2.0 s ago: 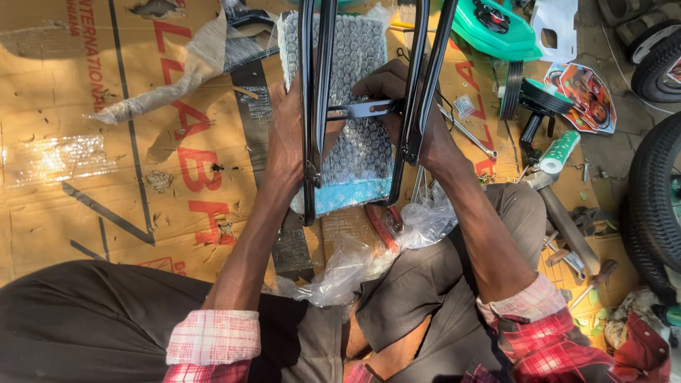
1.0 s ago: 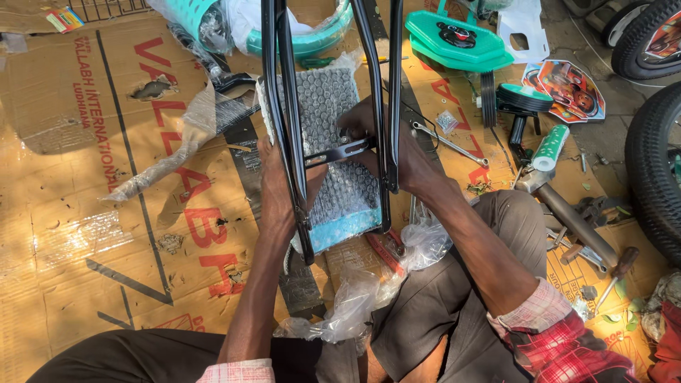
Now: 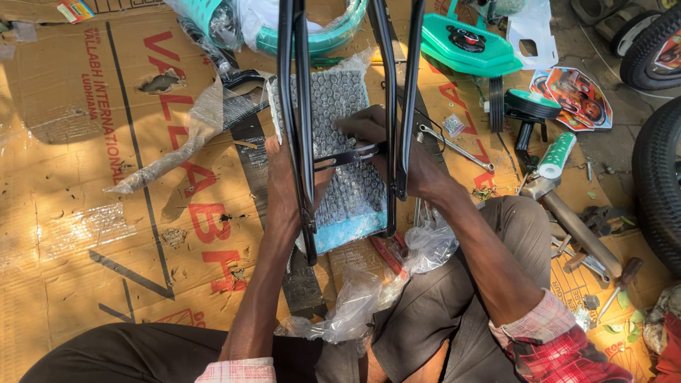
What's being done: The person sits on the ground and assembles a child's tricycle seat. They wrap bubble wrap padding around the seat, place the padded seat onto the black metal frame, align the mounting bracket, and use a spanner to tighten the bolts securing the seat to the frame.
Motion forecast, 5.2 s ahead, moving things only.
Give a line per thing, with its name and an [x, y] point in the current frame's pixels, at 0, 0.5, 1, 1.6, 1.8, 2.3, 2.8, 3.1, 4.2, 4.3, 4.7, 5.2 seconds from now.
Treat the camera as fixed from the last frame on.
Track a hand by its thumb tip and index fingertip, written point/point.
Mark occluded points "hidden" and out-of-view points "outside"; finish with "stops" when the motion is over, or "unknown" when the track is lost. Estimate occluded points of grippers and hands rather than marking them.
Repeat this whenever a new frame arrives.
left hand: [327, 160]/[312, 157] [333, 162]/[309, 138] [328, 160]/[308, 140] [323, 161]/[310, 129] [325, 157]/[308, 124] [340, 158]/[315, 122] [330, 146]/[315, 108] [327, 148]/[295, 95] [318, 143]/[297, 98] [321, 143]/[295, 94] [330, 166]/[291, 100] [333, 160]/[293, 97]
right hand: [368, 163]/[348, 132] [353, 161]/[359, 126] [365, 144]/[350, 129] [379, 152]/[347, 127] [373, 151]/[350, 134] [364, 122]/[356, 118] [326, 136]/[316, 128] [327, 143]/[316, 130] [332, 142]/[333, 138] [327, 139]/[334, 131] [323, 155]/[330, 136] [328, 159]/[321, 121]

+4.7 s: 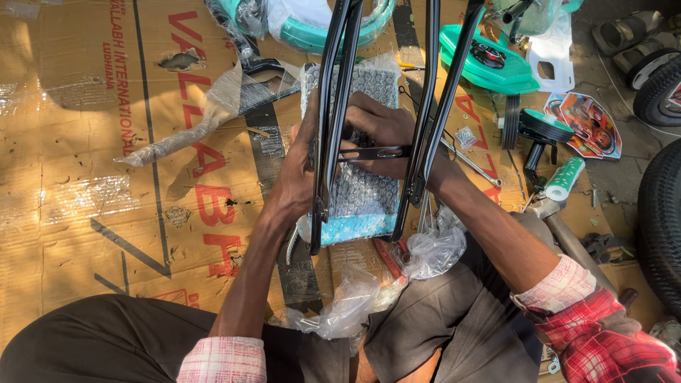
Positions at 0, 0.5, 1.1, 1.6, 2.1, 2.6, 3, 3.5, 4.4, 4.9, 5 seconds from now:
bubble-wrapped seat with black metal frame: [361, 154] [361, 151] [359, 148] [355, 147] [355, 140] [349, 146] [349, 144] [354, 140] [335, 137] [326, 133] [318, 128]
left hand: [343, 162]/[311, 92] [346, 157]/[314, 89] [338, 161]/[310, 91] [331, 165]/[310, 92] [334, 163]/[307, 87] [294, 108]/[295, 101] [291, 105]/[311, 106] [320, 113]/[310, 84] [315, 119]/[319, 116] [301, 114]/[304, 104] [290, 113]/[292, 107]
right hand: [338, 150]/[347, 131] [341, 155]/[340, 116] [334, 148]/[336, 115] [338, 159]/[330, 127] [433, 50]/[401, 60] [374, 64]/[384, 81] [378, 64]/[388, 41] [388, 56]/[406, 14] [368, 89]/[347, 104] [379, 74]/[347, 97] [412, 72]/[361, 104]

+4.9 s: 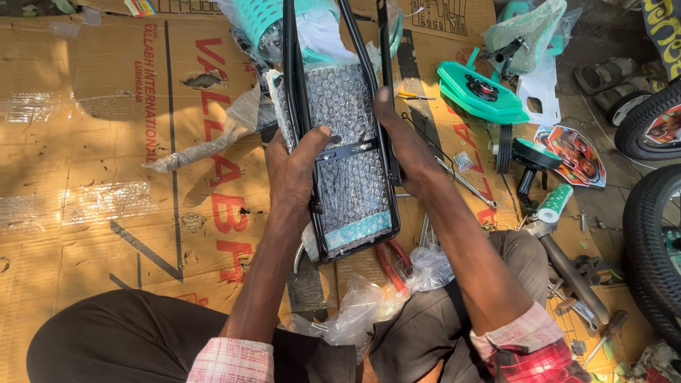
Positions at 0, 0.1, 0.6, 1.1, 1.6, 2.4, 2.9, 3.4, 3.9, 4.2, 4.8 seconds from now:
bubble-wrapped seat with black metal frame: [340, 149] [334, 144] [332, 151] [332, 160] [329, 153] [332, 152] [335, 151] [333, 151] [331, 153] [328, 148] [331, 147]
small silver nut: hidden hidden hidden [342, 156] [339, 157] [334, 158] [333, 158] [332, 160] [320, 151] [316, 149] [322, 150]
left hand: [322, 130]/[322, 122] [311, 128]/[311, 125] [308, 135]/[307, 138] [310, 140]/[318, 152] [316, 138]/[320, 148] [321, 140]/[326, 149] [321, 138]/[329, 150] [319, 140]/[326, 147] [309, 129]/[312, 146] [307, 123]/[296, 122] [316, 127]/[306, 124]
right hand: [391, 99]/[358, 118] [419, 99]/[371, 126] [447, 150]/[446, 143] [337, 160]/[338, 152] [337, 165]/[335, 154] [337, 169]/[344, 167] [338, 173]/[340, 168] [337, 176]/[340, 169] [392, 155]/[387, 144] [400, 132]/[398, 128] [357, 147]/[348, 132]

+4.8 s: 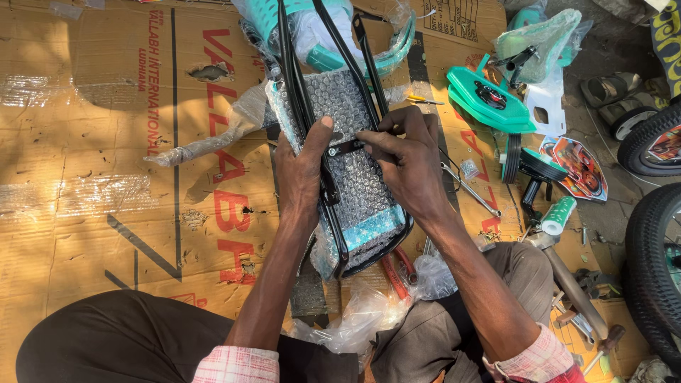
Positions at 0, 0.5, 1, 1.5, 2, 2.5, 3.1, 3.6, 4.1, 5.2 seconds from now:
bubble-wrapped seat with black metal frame: [342, 149] [342, 149] [344, 149] [345, 149] [343, 149] [344, 149] [346, 150] [362, 133] [320, 121] [371, 96]
left hand: [328, 128]/[317, 124] [328, 124]/[322, 125] [327, 125]/[314, 130] [331, 126]/[323, 127] [328, 128]/[324, 128] [330, 125]/[316, 123] [332, 129]/[321, 125] [337, 128]/[331, 97] [285, 128]/[286, 114] [359, 59]/[337, 7]
right hand: [368, 151]/[360, 135] [369, 151]/[365, 136] [363, 154]/[372, 130] [367, 151]/[376, 134] [370, 150]/[374, 135] [366, 150]/[374, 138] [371, 146]/[370, 137] [389, 152]/[423, 103] [353, 159]/[393, 101] [395, 101]/[387, 104]

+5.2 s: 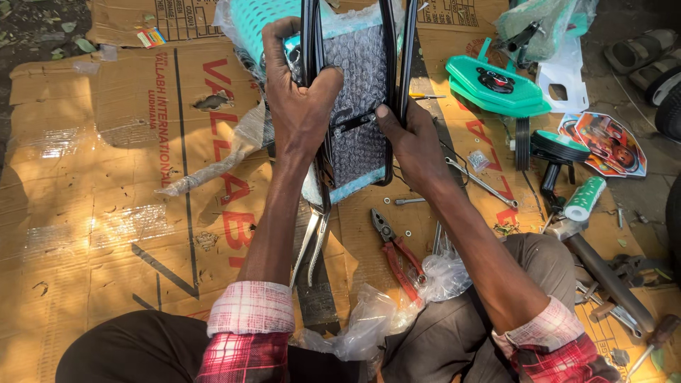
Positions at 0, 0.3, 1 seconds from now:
left hand: [330, 73]/[301, 29] [332, 69]/[310, 30] [348, 71]/[323, 35]
right hand: [378, 107]/[373, 110] [386, 119]/[406, 102] [380, 119]/[389, 127]

